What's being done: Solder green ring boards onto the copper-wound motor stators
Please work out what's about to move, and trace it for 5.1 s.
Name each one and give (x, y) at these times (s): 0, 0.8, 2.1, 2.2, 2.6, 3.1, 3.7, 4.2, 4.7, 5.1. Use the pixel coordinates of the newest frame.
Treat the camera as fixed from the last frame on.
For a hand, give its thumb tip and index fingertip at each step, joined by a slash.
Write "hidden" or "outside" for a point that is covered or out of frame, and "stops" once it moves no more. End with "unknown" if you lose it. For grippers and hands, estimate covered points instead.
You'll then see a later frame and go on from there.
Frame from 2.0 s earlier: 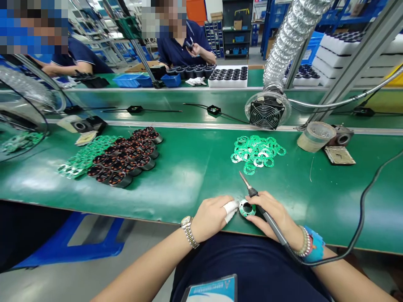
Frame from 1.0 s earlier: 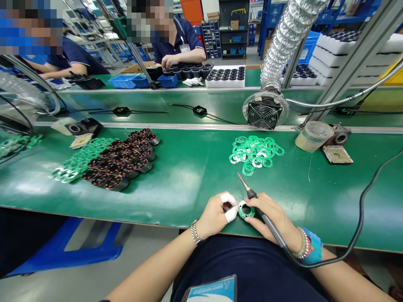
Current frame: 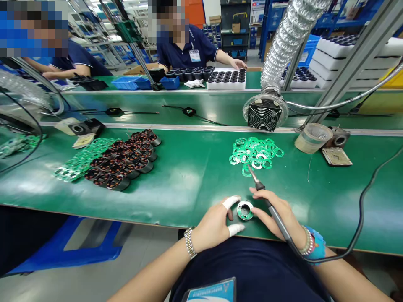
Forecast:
soldering iron: (272, 210) (288, 173) (262, 192) (263, 192) (265, 194) (263, 211) (264, 214) (284, 222) (294, 218) (294, 218)
stator with green ring board: (245, 211) (227, 114) (185, 116) stops
copper-wound motor stator: (119, 182) (119, 182) (114, 181) (115, 182) (173, 197) (220, 204) (232, 218) (230, 210) (232, 208) (232, 207)
green ring circuit board: (247, 171) (247, 171) (252, 180) (253, 180) (254, 183) (252, 207) stops
left hand: (241, 226)/(239, 198) (232, 117)/(225, 114) (130, 180)/(119, 171) (123, 183)/(121, 176) (174, 202)/(174, 192) (226, 217)/(221, 195) (237, 226)/(240, 206) (233, 221)/(234, 202) (232, 218)/(237, 200) (233, 218)/(237, 199)
right hand: (254, 210)/(253, 197) (275, 178)/(278, 166) (254, 191)/(250, 180) (254, 192)/(250, 180) (254, 192)/(250, 180) (253, 213)/(249, 198) (251, 211)/(247, 202) (267, 215)/(261, 209) (273, 214)/(267, 212) (272, 214)/(266, 212)

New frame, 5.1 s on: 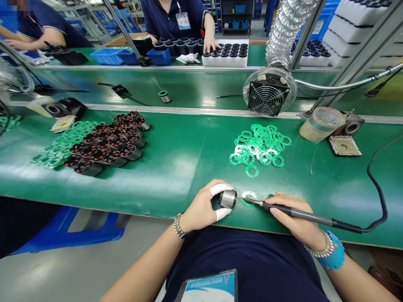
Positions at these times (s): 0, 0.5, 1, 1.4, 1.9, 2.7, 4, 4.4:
soldering iron: (296, 213) (298, 213) (342, 181) outside outside (289, 212) (282, 203) (279, 198)
green ring circuit board: (249, 199) (249, 199) (249, 199) (249, 199) (249, 199) (258, 198) (252, 195) (251, 192)
left hand: (229, 210)/(233, 191) (228, 209)/(234, 191) (228, 208)/(235, 191) (228, 208)/(234, 192) (228, 208)/(235, 192) (237, 225)/(237, 193) (239, 215)/(234, 193) (239, 216)/(236, 195)
right hand: (271, 208)/(265, 206) (273, 208)/(266, 207) (316, 169)/(313, 162) (373, 137)/(373, 130) (377, 154)/(376, 151) (269, 205)/(263, 201) (253, 209)/(252, 186) (256, 203)/(256, 181)

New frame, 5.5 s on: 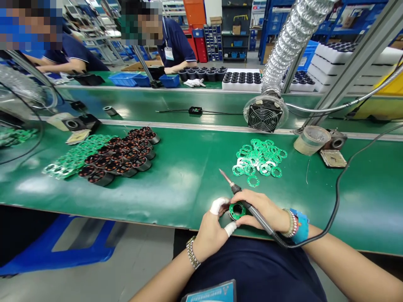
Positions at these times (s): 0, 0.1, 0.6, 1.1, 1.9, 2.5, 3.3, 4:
soldering iron: (253, 211) (250, 209) (259, 200) (263, 216) (260, 213) (257, 213) (259, 214) (248, 217)
left hand: (237, 222)/(230, 203) (237, 222)/(230, 202) (236, 222)/(237, 216) (238, 221)/(237, 218) (225, 212)/(228, 212) (220, 207)/(225, 203) (233, 213)/(230, 212) (234, 209)/(230, 210)
right hand: (236, 225)/(232, 204) (235, 227)/(230, 206) (244, 219)/(238, 196) (253, 211)/(243, 206) (244, 219)/(239, 203) (243, 218)/(236, 204) (245, 219)/(240, 202) (239, 210)/(230, 207)

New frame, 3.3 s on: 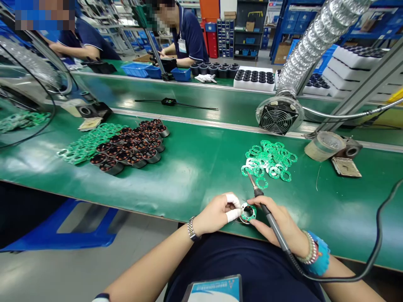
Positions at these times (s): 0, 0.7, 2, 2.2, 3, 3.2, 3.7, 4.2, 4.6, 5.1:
soldering iron: (269, 218) (259, 219) (296, 226) (295, 225) (269, 217) (270, 219) (273, 225) (272, 223) stops
left hand: (243, 214)/(240, 213) (244, 211)/(239, 210) (242, 209)/(237, 210) (241, 209)/(237, 210) (242, 218)/(240, 208) (249, 232)/(242, 199) (248, 226)/(243, 202) (246, 226)/(243, 204) (238, 232)/(246, 227) (233, 220)/(236, 219)
right hand: (254, 221)/(251, 203) (249, 211)/(241, 208) (273, 221)/(264, 217) (271, 220)/(263, 216) (251, 220)/(247, 203) (252, 222)/(248, 205) (252, 224)/(252, 207) stops

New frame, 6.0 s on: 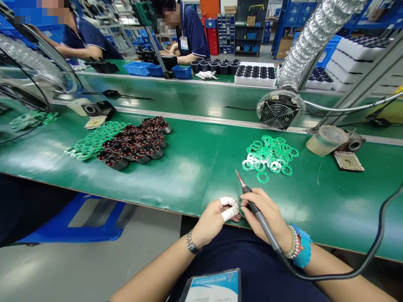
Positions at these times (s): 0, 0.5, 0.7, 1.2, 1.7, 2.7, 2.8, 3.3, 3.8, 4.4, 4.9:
soldering iron: (261, 217) (300, 225) (299, 222) (296, 223) (298, 225) (270, 218) (268, 217) (273, 223) (303, 231) (304, 234) (289, 223)
copper-wound motor stator: (242, 210) (246, 211) (247, 210) (246, 210) (246, 210) (248, 210) (247, 212) (246, 211) (249, 210) stops
green ring circuit board: (242, 208) (247, 208) (247, 208) (247, 208) (247, 208) (248, 208) (248, 209) (246, 209) (250, 208) stops
right hand: (247, 208)/(241, 199) (275, 218)/(268, 212) (274, 216)/(268, 213) (271, 217)/(264, 215) (273, 220)/(265, 215) (251, 214)/(249, 199) (251, 208)/(244, 200) (256, 213)/(249, 208) (278, 224)/(268, 221) (280, 228)/(269, 225) (267, 218)/(263, 207)

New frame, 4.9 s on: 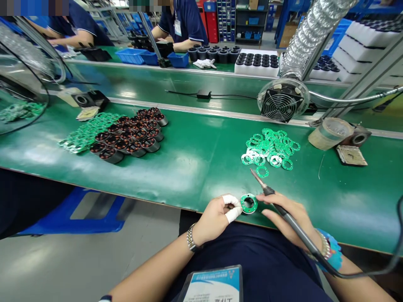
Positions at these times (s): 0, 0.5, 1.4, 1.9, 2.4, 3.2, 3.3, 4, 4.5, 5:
soldering iron: (288, 219) (273, 213) (264, 210) (263, 210) (263, 211) (265, 207) (264, 209) stops
copper-wound motor stator: (249, 206) (247, 206) (241, 203) stops
green ring circuit board: (249, 203) (247, 204) (241, 201) stops
left hand: (243, 210)/(240, 214) (239, 218)/(239, 213) (226, 211)/(234, 205) (230, 207)/(233, 203) (233, 205)/(233, 208) (224, 207)/(229, 198) (223, 204)/(228, 198) (224, 204)/(230, 200) (231, 198)/(228, 206) (232, 200)/(230, 203)
right hand: (266, 213)/(262, 202) (250, 213)/(249, 196) (243, 209)/(243, 193) (243, 209)/(243, 194) (243, 209)/(243, 194) (243, 212)/(241, 191) (243, 211)/(242, 190) (242, 210)/(241, 194) stops

